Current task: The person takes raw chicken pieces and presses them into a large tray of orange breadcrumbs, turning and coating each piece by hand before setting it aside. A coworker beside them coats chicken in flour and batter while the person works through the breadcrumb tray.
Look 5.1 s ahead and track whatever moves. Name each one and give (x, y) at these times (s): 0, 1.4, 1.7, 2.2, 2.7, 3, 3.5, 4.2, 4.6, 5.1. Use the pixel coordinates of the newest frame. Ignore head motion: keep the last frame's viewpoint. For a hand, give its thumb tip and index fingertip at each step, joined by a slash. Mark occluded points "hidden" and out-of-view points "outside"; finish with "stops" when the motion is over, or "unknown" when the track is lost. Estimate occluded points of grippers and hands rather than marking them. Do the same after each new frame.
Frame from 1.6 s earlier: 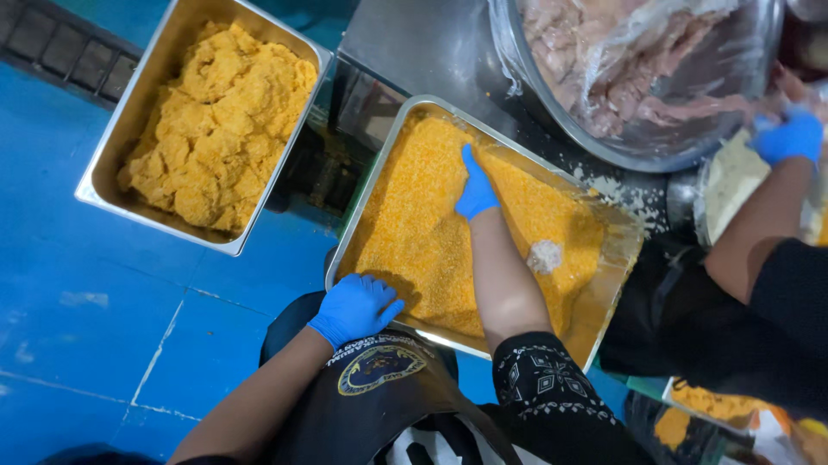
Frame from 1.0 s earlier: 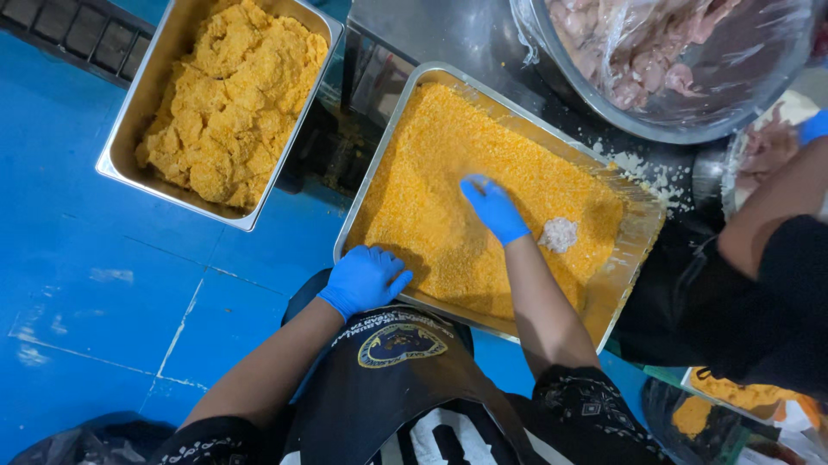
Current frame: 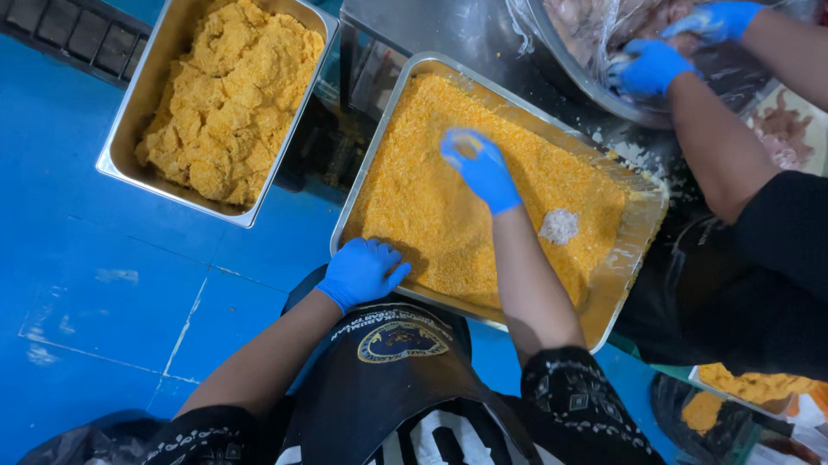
left hand: (407, 269)/(391, 266) (406, 251)/(419, 220) (410, 245)/(424, 222) (402, 272)/(414, 225) (415, 242)/(420, 221) (406, 232)/(410, 183) (434, 268)/(410, 213) (488, 205)/(493, 167) (487, 252)/(489, 222) (450, 288)/(451, 232)
right hand: (438, 150)/(440, 131) (463, 250)/(474, 226) (493, 256)/(494, 240) (443, 241)/(464, 232) (465, 219)/(450, 206) (488, 246)/(497, 232) (469, 248)/(478, 253) (553, 251)/(543, 250) (552, 246)/(524, 220) (554, 237)/(565, 218)

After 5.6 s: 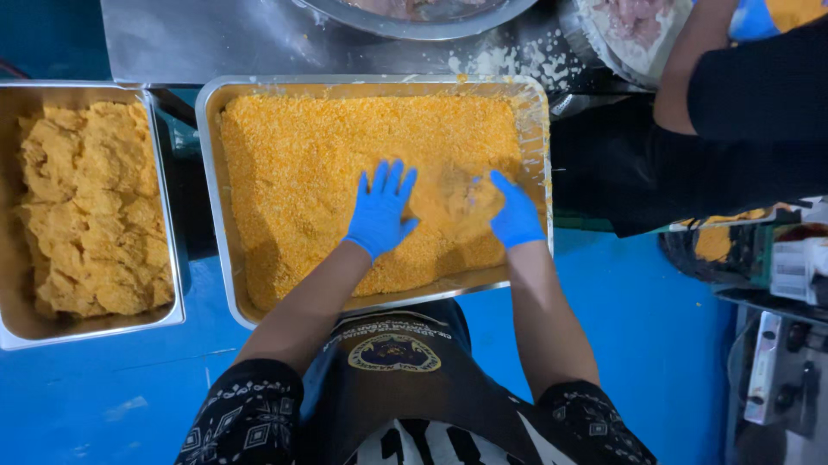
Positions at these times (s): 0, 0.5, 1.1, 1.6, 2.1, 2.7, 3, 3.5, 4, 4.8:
large coated chicken piece: hidden (473, 184) (479, 175) (484, 168) (488, 170) (484, 173) stops
left hand: (416, 222)/(411, 170) (353, 252)/(347, 221) (304, 285)/(297, 259) (302, 281)/(296, 260) (302, 282)/(297, 261) (298, 286)/(297, 266) (297, 285)/(297, 267) (296, 284)/(298, 271) (295, 283)/(296, 277) (296, 279)/(297, 270)
right hand: (495, 171)/(487, 161) (469, 200)/(486, 188) (460, 181)/(489, 133) (476, 163)/(486, 144) (504, 157)/(507, 153) (459, 172)/(451, 180) (475, 134)/(461, 133) (403, 186)/(421, 163) (373, 228)/(393, 192) (378, 222)/(396, 186)

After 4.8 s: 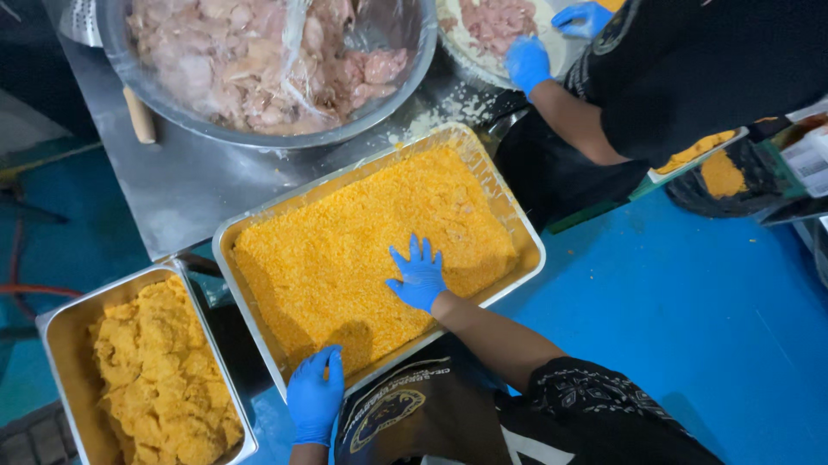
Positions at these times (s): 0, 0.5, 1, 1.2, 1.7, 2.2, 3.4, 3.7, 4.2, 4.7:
right hand: (389, 284)/(391, 249) (388, 284)/(392, 248) (388, 282)/(391, 247) (388, 282)/(391, 247) (387, 282)/(391, 247) (389, 282)/(393, 249) (477, 194)/(472, 190) (434, 185)/(451, 158) (395, 216)/(410, 180) (422, 220)/(461, 183)

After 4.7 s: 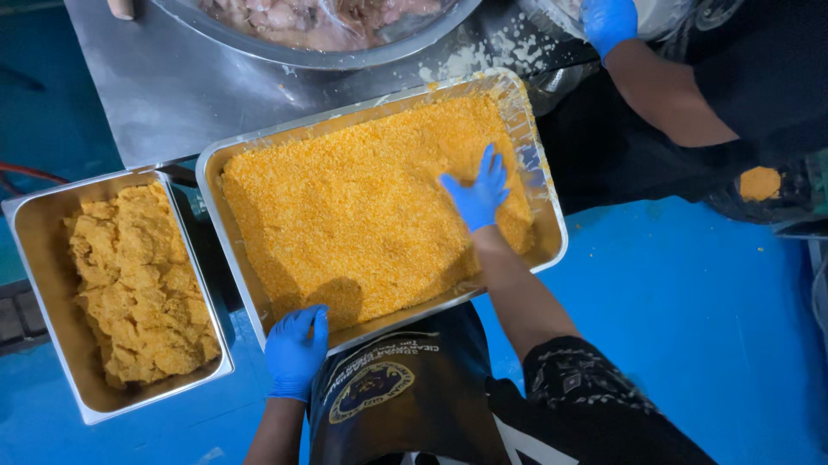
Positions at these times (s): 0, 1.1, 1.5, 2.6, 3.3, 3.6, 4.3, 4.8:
large coated chicken piece: (478, 167) (478, 167) (478, 167) (478, 167) (478, 167) (482, 171) (494, 182) (482, 198)
left hand: (323, 313)/(324, 309) (326, 316)/(324, 311) (326, 314)/(324, 310) (326, 312)/(323, 309) (327, 315)/(327, 310) (326, 316)/(326, 309) (330, 314)/(329, 309) (400, 284)/(396, 261)
right hand: (439, 176)/(493, 143) (426, 195)/(451, 138) (456, 135)/(463, 129) (439, 169)/(455, 130) (450, 212)/(469, 202) (446, 189)/(483, 144) (506, 164)/(491, 150) (494, 176)/(474, 171)

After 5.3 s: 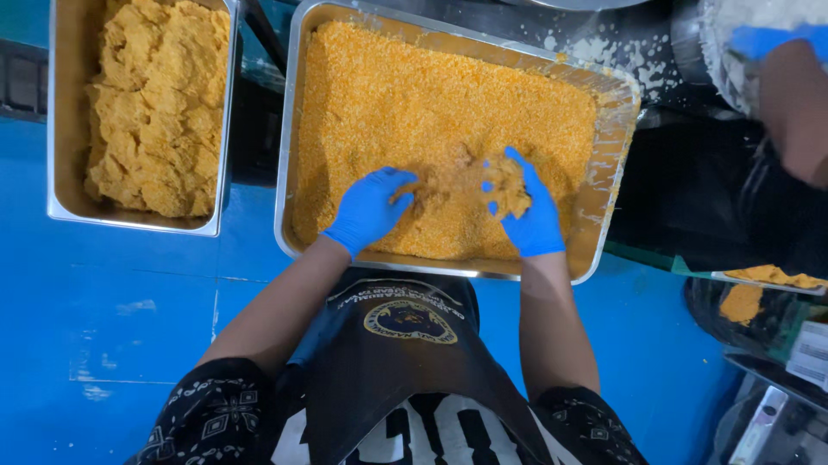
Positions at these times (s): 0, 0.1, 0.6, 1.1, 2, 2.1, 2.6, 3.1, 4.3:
deep steel pan of breaded chicken: (145, 103) (145, 103) (145, 103) (145, 103) (145, 103) (145, 103) (145, 103) (145, 103) (97, 85)
large coated chicken piece: (508, 186) (498, 197) (470, 165) (467, 176) (387, 209) (381, 207) (379, 199) (288, 173) hidden
small breaded chicken piece: hidden hidden (429, 204) (426, 194) (387, 244) (382, 240) (378, 233) (293, 212) hidden
small breaded chicken piece: hidden hidden hidden hidden (430, 204) (429, 198) (430, 199) (285, 181) hidden
left hand: (412, 197)/(415, 176) (421, 215)/(427, 188) (433, 209)/(439, 197) (391, 168)/(437, 174) (365, 185)/(398, 180) (358, 186)/(392, 179) (354, 181)/(388, 171) (243, 155)/(279, 133) (141, 119)/(177, 110)
right hand: (523, 170)/(508, 152) (508, 178)/(503, 158) (459, 183)/(479, 142) (493, 180)/(490, 168) (459, 172)/(463, 155) (445, 196)/(452, 173) (430, 214)/(433, 185) (432, 201)/(432, 182) (532, 203)/(557, 193)

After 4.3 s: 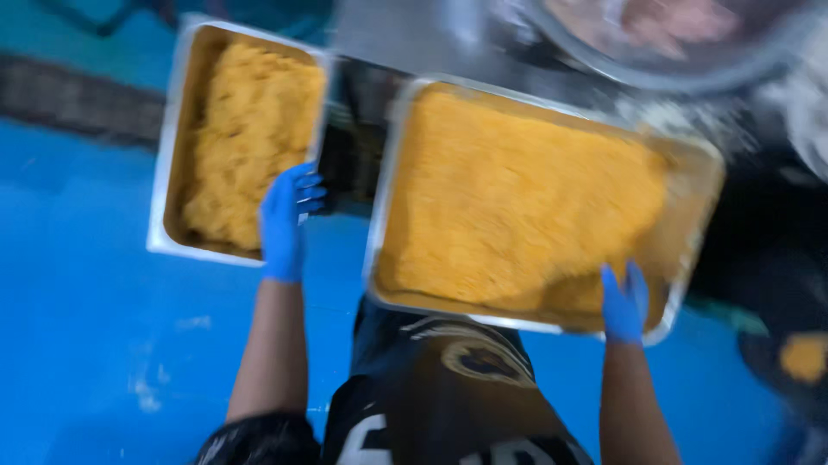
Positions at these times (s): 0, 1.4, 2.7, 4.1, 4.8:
deep steel pan of breaded chicken: (241, 142) (277, 156) stops
left hand: (286, 178)/(309, 169) (514, 261)/(512, 239) (518, 214)/(522, 174) (489, 233)/(520, 231) (301, 207)/(292, 187)
right hand: (604, 259)/(627, 250) (608, 244)/(613, 228) (542, 218)/(553, 189) (567, 253)/(564, 234) (560, 284)/(563, 258)

